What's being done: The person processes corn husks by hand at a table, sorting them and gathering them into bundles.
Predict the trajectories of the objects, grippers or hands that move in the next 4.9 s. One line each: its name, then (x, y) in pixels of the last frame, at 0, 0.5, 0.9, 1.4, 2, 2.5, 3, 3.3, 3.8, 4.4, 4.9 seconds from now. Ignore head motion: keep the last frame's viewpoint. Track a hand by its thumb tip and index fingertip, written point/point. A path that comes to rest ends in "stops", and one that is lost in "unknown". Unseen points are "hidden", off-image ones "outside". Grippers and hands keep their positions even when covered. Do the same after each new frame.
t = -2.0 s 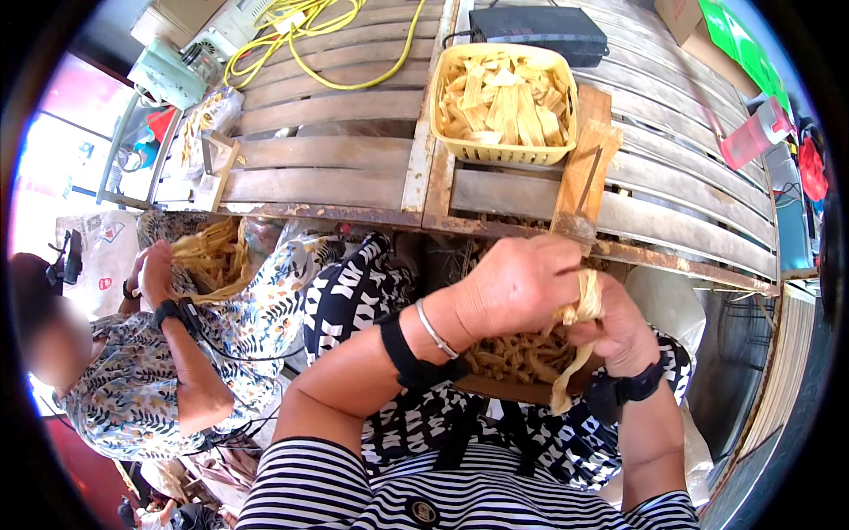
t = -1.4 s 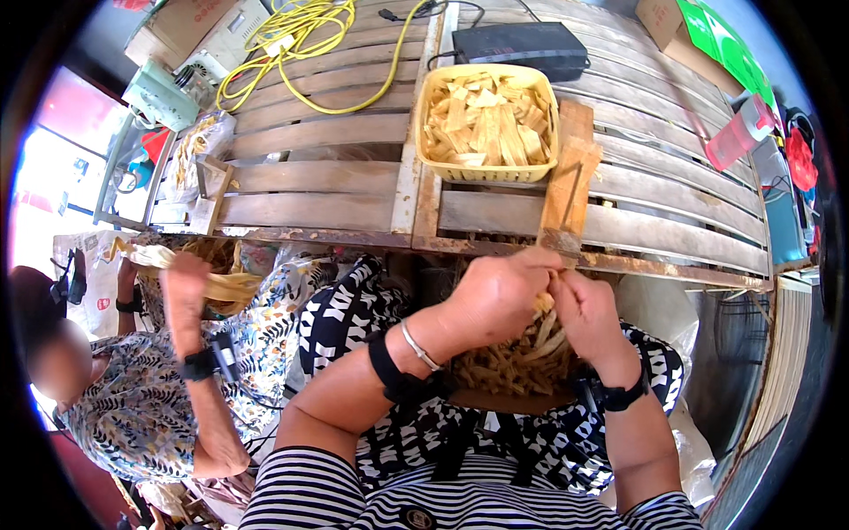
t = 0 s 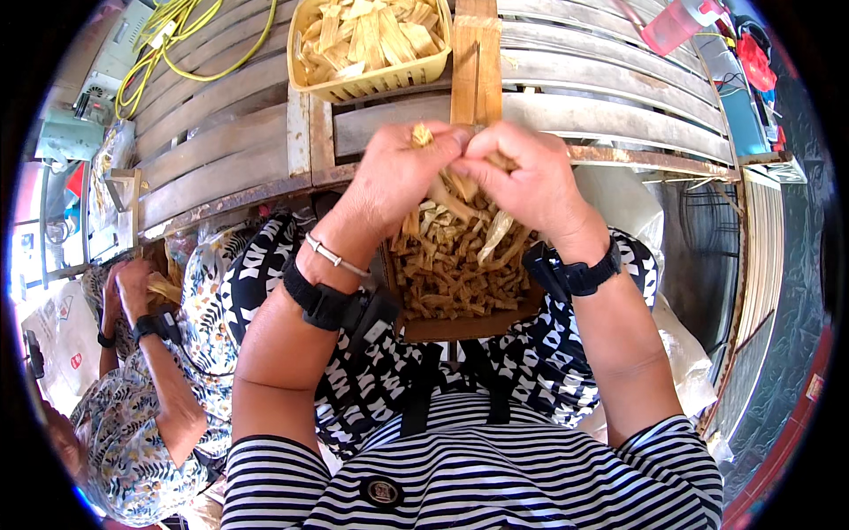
bunch of knotted husk pieces: (432, 162) (442, 206) (441, 199) (448, 214) (391, 191) (405, 190) (427, 116) (420, 132) (444, 212) hidden hidden
long pale yellow husk strip: (494, 179) (477, 203) (477, 182) (471, 228) (478, 195) (501, 192) (482, 108) (505, 105) (484, 181) (472, 206) (473, 177)
left hand: (461, 134)/(468, 141) (471, 200)/(499, 163) (458, 178)/(468, 157) (452, 199)/(458, 192) (440, 173)/(444, 143) (446, 176)/(442, 166) (457, 108)/(452, 102) (453, 143)/(449, 134) (465, 159)/(479, 164) (484, 231)/(498, 188) (479, 175)/(472, 160)
right hand: (456, 165)/(477, 159) (470, 182)/(479, 218) (482, 162)/(473, 166) (467, 189)/(472, 205) (491, 160)/(484, 197) (506, 174)/(504, 193) (496, 104)/(508, 103) (506, 98)/(518, 101) (451, 196)/(471, 184) (460, 198)/(464, 221) (490, 155)/(481, 162)

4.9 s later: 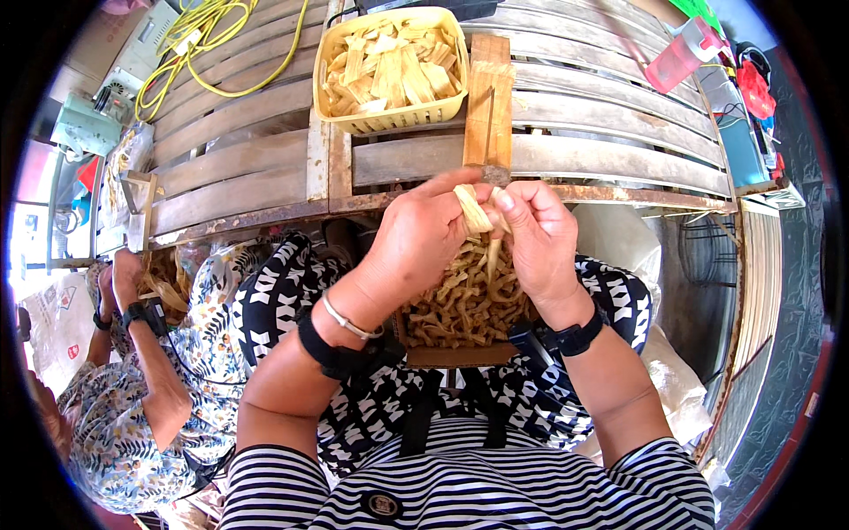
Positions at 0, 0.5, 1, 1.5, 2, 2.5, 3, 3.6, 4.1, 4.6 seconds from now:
bunch of knotted husk pieces: hidden hidden (414, 205) (436, 150) (453, 276) (452, 264) (455, 246) (417, 215) (430, 148) (420, 200)
long pale yellow husk strip: (483, 215) (482, 243) (483, 248) (491, 154) (487, 251) (482, 248) (469, 222) (478, 222) (495, 147) (447, 235)
left hand: (488, 214)/(483, 199) (465, 218)/(473, 223) (467, 223)/(461, 213) (464, 148)/(450, 148) (497, 228)/(491, 254) (480, 254)/(496, 233) (455, 235)/(470, 223) (465, 219)/(466, 197) (465, 143)/(460, 142) (450, 187)/(464, 186)
right hand: (500, 195)/(491, 201) (484, 209)/(480, 244) (483, 213)/(478, 243) (502, 150)/(520, 151) (479, 223)/(495, 221) (468, 236)/(459, 241) (467, 230)/(476, 230) (496, 200)/(483, 237) (510, 145)/(522, 149) (472, 201)/(464, 188)

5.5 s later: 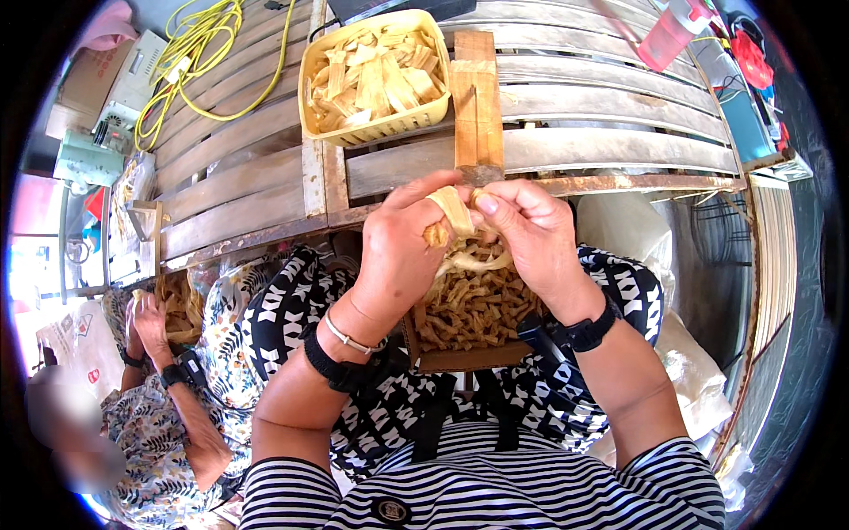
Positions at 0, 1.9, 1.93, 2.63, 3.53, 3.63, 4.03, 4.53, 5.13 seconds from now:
bunch of knotted husk pieces: (436, 236) (458, 169) (456, 174) (472, 263) (397, 217) (415, 224) (436, 164) (496, 131) hidden
long pale yellow husk strip: (460, 215) (517, 189) (512, 198) (486, 245) (478, 198) (459, 212) (494, 164) (540, 179) (586, 197)
left hand: (455, 221)/(467, 203) (475, 174)/(480, 192) (482, 190)/(485, 208) (475, 234)/(487, 214) (441, 197)/(444, 176) (461, 214)/(462, 196) (459, 155)/(457, 156) (498, 157)/(485, 158) (563, 223)/(566, 218)
right hand: (482, 199)/(470, 201) (492, 186)/(503, 186) (492, 195)/(502, 197) (489, 208)/(476, 216) (496, 198)/(490, 235) (481, 206)/(479, 238) (505, 159)/(515, 167) (544, 138)/(548, 141) (584, 154)/(570, 147)

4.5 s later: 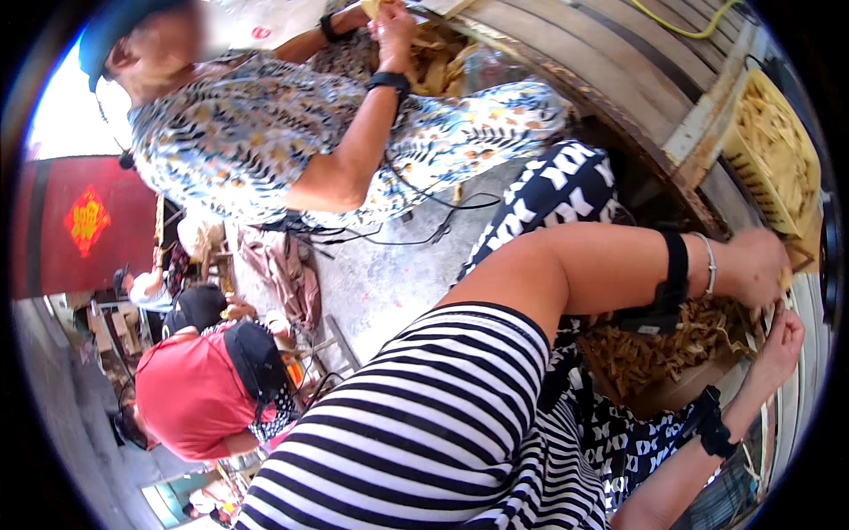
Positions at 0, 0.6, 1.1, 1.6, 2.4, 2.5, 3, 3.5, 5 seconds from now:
bunch of knotted husk pieces: (784, 278) hidden hidden hidden (736, 290) (741, 272) hidden hidden hidden
long pale yellow husk strip: (768, 333) (762, 372) hidden hidden (737, 324) (743, 311) (745, 365) hidden hidden
left hand: (772, 291)/(763, 278) (750, 371)/(749, 369) (748, 350)/(754, 340) (738, 334)/(742, 322) (760, 312)/(756, 302) (765, 288)/(759, 282) (718, 389)/(718, 380) (714, 352)/(707, 342) (733, 328)/(735, 315)
right hand: (782, 312)/(779, 314) (783, 351)/(779, 334) (769, 340)/(773, 324) (756, 347)/(756, 328) (754, 313)/(729, 328) (752, 317)/(731, 330) (800, 346)/(783, 359) (782, 343)/(790, 314) (751, 327)/(739, 306)

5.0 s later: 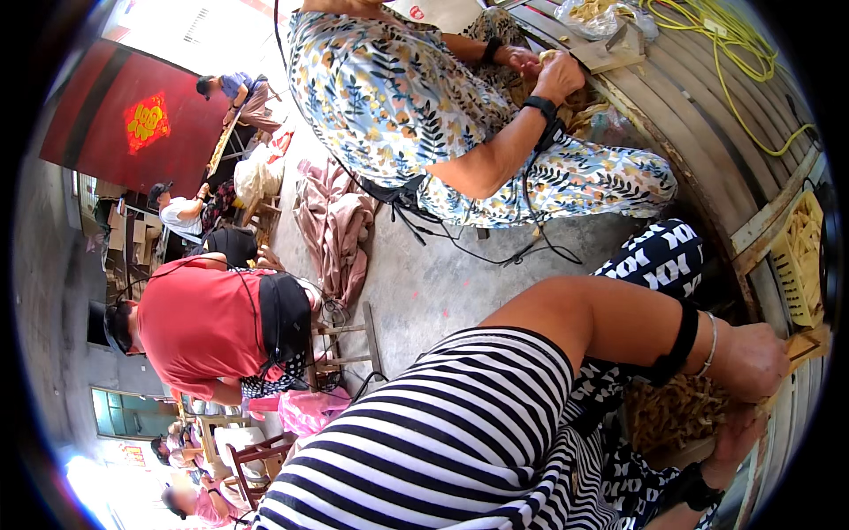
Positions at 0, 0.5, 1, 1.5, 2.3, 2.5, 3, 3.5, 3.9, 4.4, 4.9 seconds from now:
bunch of knotted husk pieces: hidden hidden (778, 323) (766, 334) (763, 344) (768, 337) (776, 333) (760, 353) (764, 364) (761, 365) (761, 355)
long pale yellow husk strip: hidden hidden (780, 371) (779, 379) (770, 381) (778, 372) (786, 365) (795, 385) (791, 371) (775, 377) (772, 374)
left hand: (754, 391)/(758, 381) (766, 377)/(765, 373) (794, 333)/(793, 338) (792, 339)/(783, 347) (777, 354)/(778, 349) (782, 350)/(782, 347) (786, 346)/(784, 339) (775, 364)/(767, 366) (785, 370)/(783, 374) (764, 384)/(762, 374) (776, 367)/(773, 371)
right hand: (761, 403)/(755, 385) (770, 388)/(766, 385) (784, 396)/(774, 392) (785, 398)/(780, 395) (777, 392)/(771, 393) (781, 390)/(775, 392) (788, 374)/(787, 376) (797, 395)/(807, 384) (792, 384)/(795, 381) (775, 376)/(776, 376) (790, 381)/(792, 372)

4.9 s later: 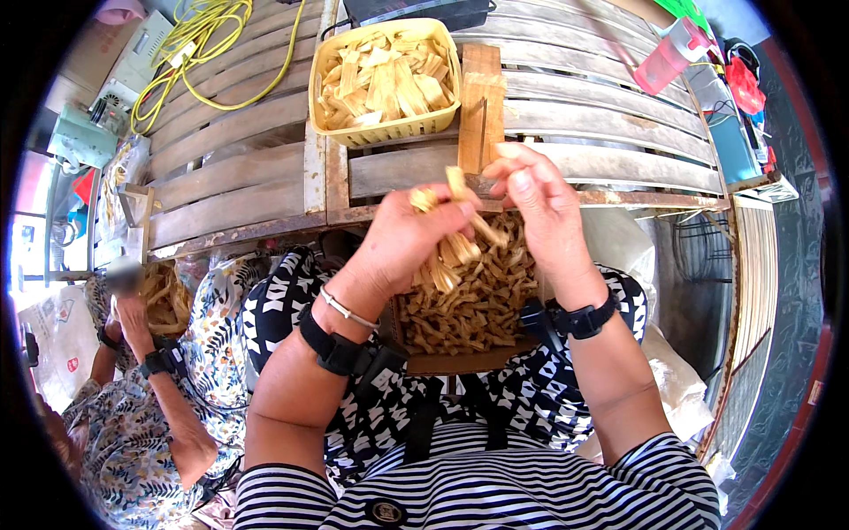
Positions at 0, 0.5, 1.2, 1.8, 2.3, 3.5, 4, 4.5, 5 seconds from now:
bunch of knotted husk pieces: (438, 233) (438, 177) (447, 193) hidden hidden hidden hidden hidden hidden
long pale yellow husk strip: (475, 212) (478, 164) (507, 152) (511, 159) (440, 72) hidden hidden hidden hidden
left hand: (467, 207)/(473, 207) (461, 166)/(461, 161) (470, 191)/(466, 192) (488, 292)/(484, 266) (471, 310)/(478, 279) (435, 375)/(436, 368) (439, 385)/(445, 376) (452, 389)/(460, 379) (443, 384)/(450, 378)
right hand: (503, 178)/(494, 169) (492, 162)/(492, 159) (516, 152)/(515, 150) (520, 164)/(519, 160) (454, 82)/(453, 72) (428, 344)/(411, 330) (474, 279)/(457, 266) (433, 330)/(420, 324) (466, 289)/(453, 277)

